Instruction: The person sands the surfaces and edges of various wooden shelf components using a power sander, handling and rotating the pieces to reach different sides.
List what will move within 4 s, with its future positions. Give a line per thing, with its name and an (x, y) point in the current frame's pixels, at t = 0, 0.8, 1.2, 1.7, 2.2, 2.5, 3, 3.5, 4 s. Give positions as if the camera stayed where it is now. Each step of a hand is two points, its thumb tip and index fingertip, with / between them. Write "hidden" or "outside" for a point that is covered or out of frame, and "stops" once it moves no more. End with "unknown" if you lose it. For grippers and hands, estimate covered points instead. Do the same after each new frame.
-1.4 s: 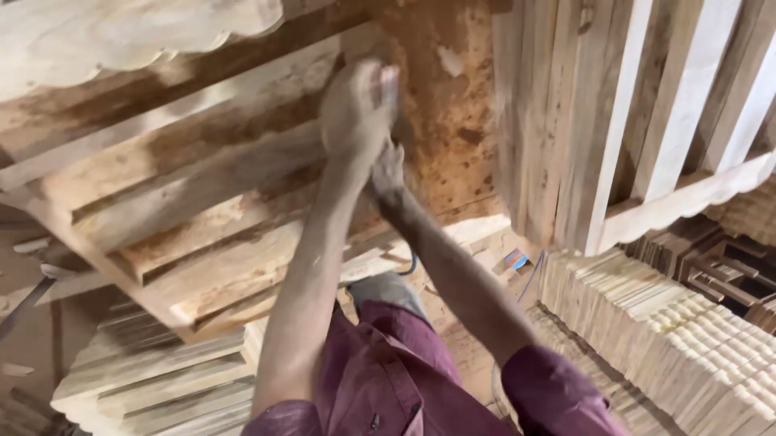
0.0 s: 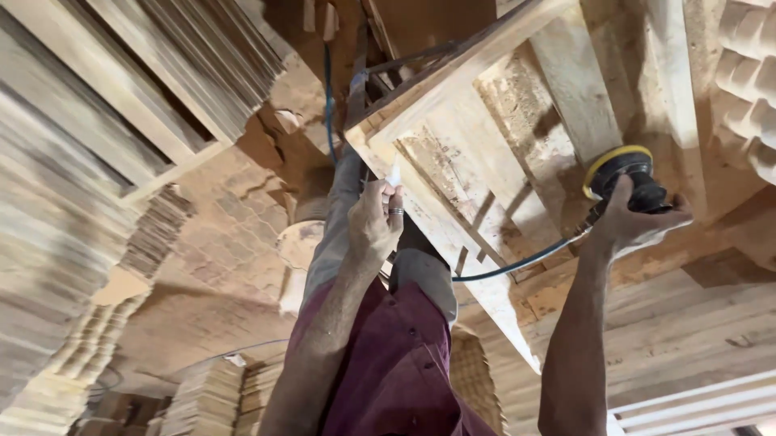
black and yellow power sander: (624, 178) (640, 172) (644, 171) (660, 166) (674, 162) (683, 156) (511, 49) (493, 58) (440, 113)
small white glue bottle: (393, 180) (447, 110) (450, 105) (442, 110) (435, 120) (428, 123) (371, 184) (365, 182) (361, 171)
left hand: (401, 189)/(390, 188) (460, 118)/(445, 125) (461, 111)/(450, 128) (452, 115)/(442, 135) (445, 122)/(434, 142) (438, 125)/(429, 148) (371, 192)/(365, 171) (365, 186)/(363, 171) (368, 172)/(359, 167)
right hand: (623, 180)/(676, 194) (647, 170)/(689, 183) (652, 170)/(692, 182) (669, 166)/(709, 176) (686, 163)/(726, 173) (695, 155)/(759, 167) (513, 59)/(536, 45) (480, 64)/(485, 62) (428, 132)/(429, 133)

